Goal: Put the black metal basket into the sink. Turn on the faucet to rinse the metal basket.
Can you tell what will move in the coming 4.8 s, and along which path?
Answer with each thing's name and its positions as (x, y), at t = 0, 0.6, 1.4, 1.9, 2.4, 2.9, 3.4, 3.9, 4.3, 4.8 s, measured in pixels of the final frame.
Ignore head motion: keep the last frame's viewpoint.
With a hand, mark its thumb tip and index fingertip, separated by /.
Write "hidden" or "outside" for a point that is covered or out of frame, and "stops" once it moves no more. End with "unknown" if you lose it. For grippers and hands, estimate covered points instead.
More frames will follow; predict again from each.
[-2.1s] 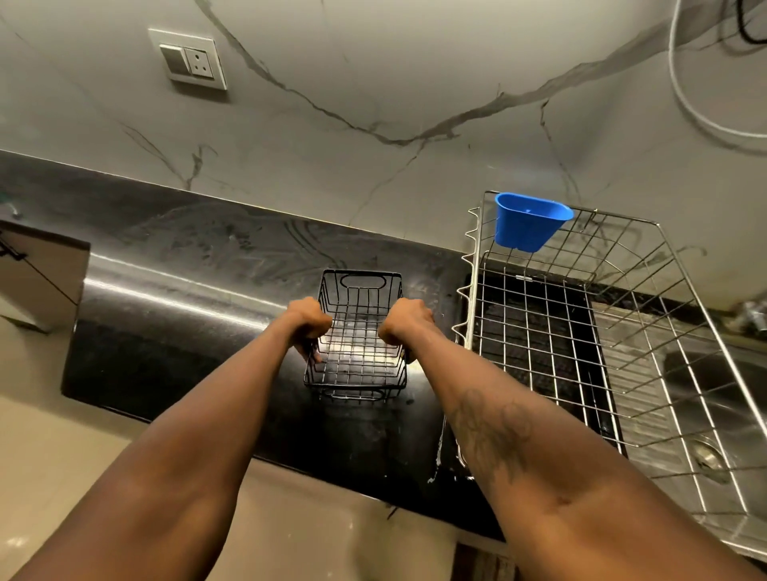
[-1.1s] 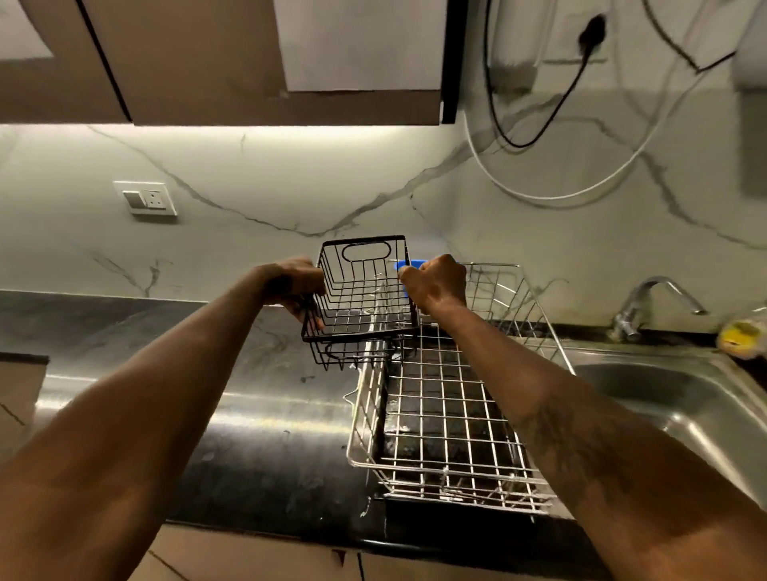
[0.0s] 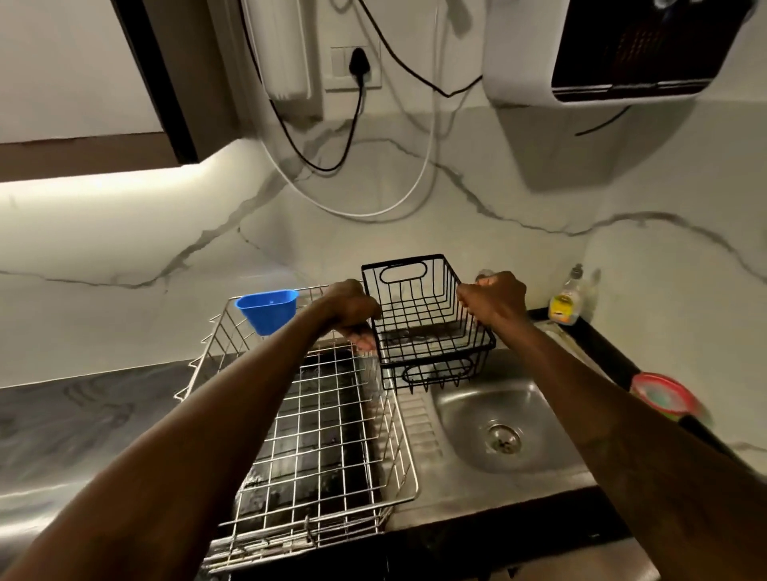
black wire basket: (425, 321) (490, 336) (507, 382) (513, 415) (512, 414) (511, 414) (511, 414) (511, 413) (515, 410) (519, 412)
left hand: (374, 317)/(365, 322) (447, 331)/(438, 339) (476, 380)/(475, 382) (487, 422)/(487, 421) (486, 401)/(478, 404) (486, 319)/(486, 330) (473, 322)/(481, 340) (482, 408)/(468, 421) (482, 415)/(478, 418) (486, 411)/(486, 408)
right hand: (463, 289)/(472, 302) (517, 311)/(524, 321) (537, 379)/(541, 385) (540, 414)/(548, 421) (529, 402)/(546, 409) (523, 380)/(528, 389) (515, 383)/(521, 391) (507, 382)/(505, 385) (498, 381)/(493, 379) (474, 388)/(472, 394)

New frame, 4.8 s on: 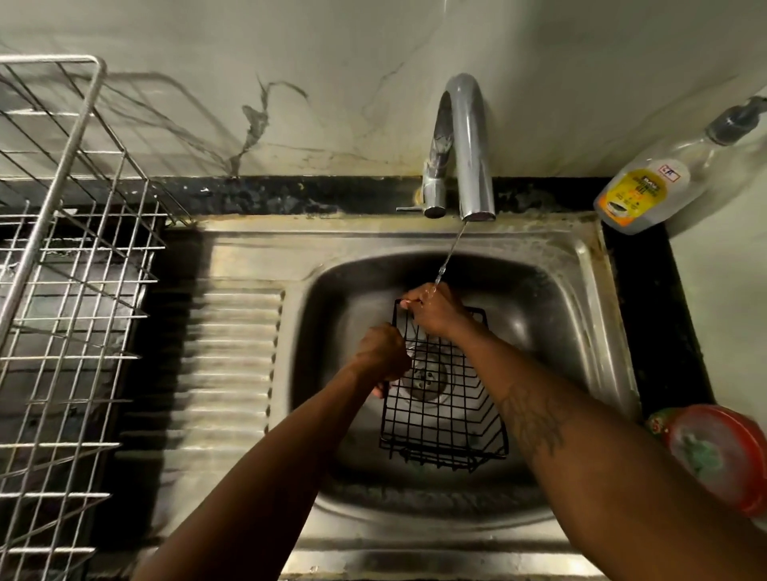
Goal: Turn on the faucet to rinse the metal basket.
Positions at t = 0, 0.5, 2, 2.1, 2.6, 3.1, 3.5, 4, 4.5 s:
left hand: (397, 357)/(398, 355) (400, 355)/(402, 357) (400, 352)/(400, 354) (398, 349)/(400, 348) (397, 342)/(400, 347) (393, 337)/(394, 344) (395, 346)/(391, 336) (403, 329)/(399, 333) (396, 336)/(395, 346)
right hand: (404, 302)/(398, 308) (403, 297)/(399, 298) (417, 316)/(418, 323) (404, 320)/(408, 326) (427, 310)/(435, 312) (448, 319)/(444, 310) (416, 325)/(424, 325) (412, 306)/(420, 306) (432, 330)/(428, 324)

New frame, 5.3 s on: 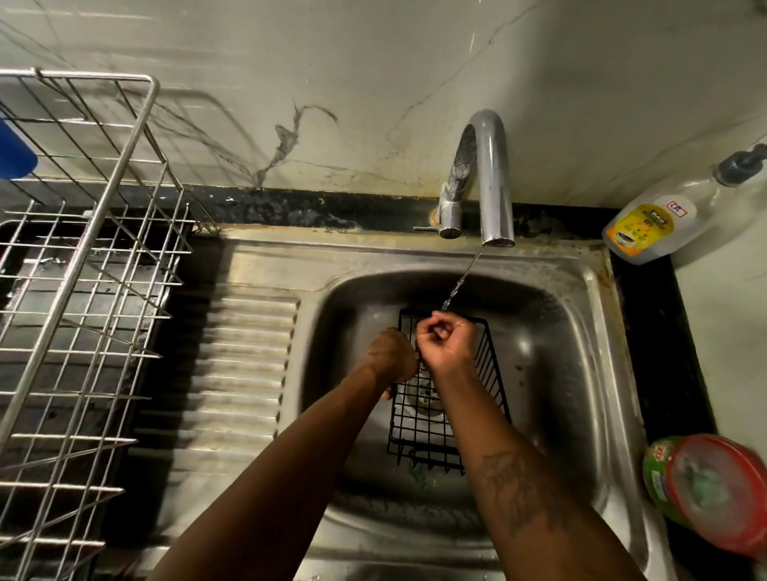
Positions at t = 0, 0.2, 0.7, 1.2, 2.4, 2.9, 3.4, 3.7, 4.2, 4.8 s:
black wire basket: (443, 392) (449, 386) (444, 391) (445, 387) (450, 390) (451, 384) (448, 387) (460, 394) (474, 386) (471, 381)
left hand: (408, 356)/(407, 364) (402, 359)/(403, 370) (411, 359)/(401, 354) (405, 355)/(403, 357) (405, 353)/(401, 347) (403, 359)/(398, 349) (402, 373)/(386, 380) (413, 333)/(396, 336) (406, 349)/(408, 354) (410, 334)/(411, 340)
right hand: (430, 321)/(443, 320) (412, 328)/(422, 320) (412, 319)/(405, 319) (434, 322)/(435, 322) (435, 344)/(438, 340) (444, 337)/(443, 331) (457, 333)/(449, 303) (439, 336)/(423, 314) (423, 323)/(418, 328) (417, 322)/(414, 323)

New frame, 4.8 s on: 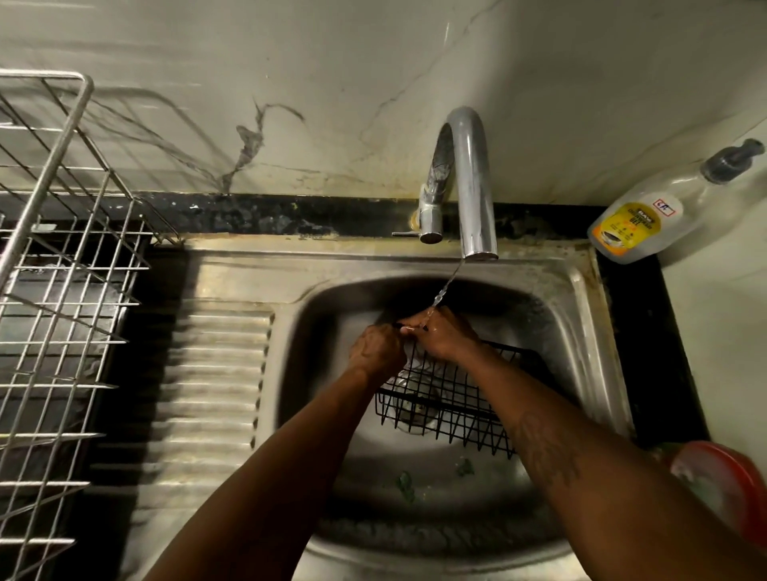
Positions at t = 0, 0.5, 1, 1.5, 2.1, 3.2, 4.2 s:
black wire basket: (459, 391) (459, 380) (413, 380) (415, 381) (454, 394) (439, 373) (434, 376)
left hand: (394, 344)/(395, 349) (391, 350)/(394, 355) (338, 348)/(341, 360) (338, 348)/(340, 358) (378, 360)/(387, 364) (370, 339)/(375, 350) (362, 345)/(364, 350)
right hand: (401, 330)/(398, 331) (412, 332)/(404, 335) (440, 337)/(433, 335) (449, 342)/(445, 338) (382, 336)/(384, 336) (443, 350)/(445, 340) (419, 356)/(421, 353)

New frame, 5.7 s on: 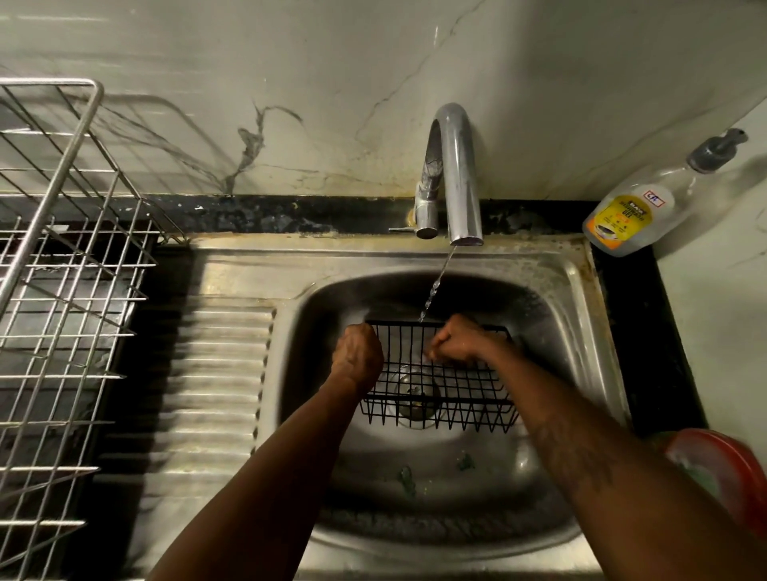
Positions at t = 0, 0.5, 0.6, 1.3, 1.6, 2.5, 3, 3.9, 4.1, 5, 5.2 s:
black wire basket: (439, 375) (442, 373) (434, 369) (432, 369) (415, 367) (413, 406) (413, 410) (440, 403) (441, 411) (435, 402) (438, 401)
left hand: (365, 345)/(369, 352) (361, 346)/(363, 352) (361, 343)/(363, 349) (357, 348)/(362, 354) (342, 348)/(350, 353) (394, 355)/(389, 364) (399, 352)/(394, 361) (387, 343)/(388, 354) (396, 347)/(400, 348) (383, 339)/(385, 348) (393, 334)/(394, 330)
right hand: (432, 359)/(427, 354) (391, 345)/(388, 332) (389, 347)/(385, 339) (427, 345)/(424, 342) (437, 322)/(440, 323) (418, 313)/(418, 317) (404, 329)/(404, 336) (407, 327)/(405, 331) (390, 337)/(384, 341) (431, 331)/(426, 336) (387, 327)/(385, 331)

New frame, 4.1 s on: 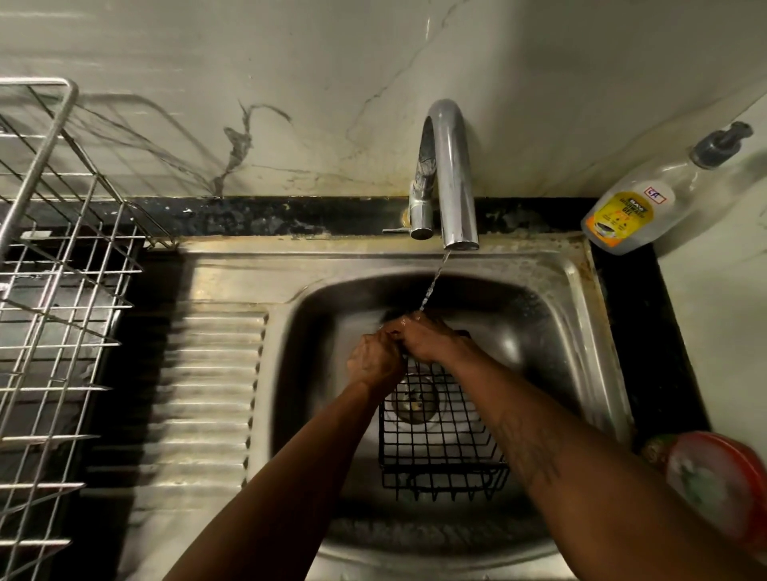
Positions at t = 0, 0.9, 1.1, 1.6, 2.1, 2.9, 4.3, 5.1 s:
black wire basket: (439, 414) (433, 405) (436, 404) (439, 403) (432, 401) (442, 395) (429, 396) (434, 402)
left hand: (392, 349)/(397, 350) (379, 342)/(381, 350) (389, 337)/(391, 332) (387, 339)/(389, 347) (381, 341)/(384, 349) (388, 337)/(390, 348) (378, 335)/(376, 341) (381, 343)/(385, 355)
right hand: (386, 339)/(380, 343) (428, 332)/(423, 337) (383, 329)/(381, 333) (443, 331)/(428, 320) (441, 329)/(427, 323) (453, 323)/(447, 309) (406, 331)/(400, 316) (428, 354)/(412, 335)

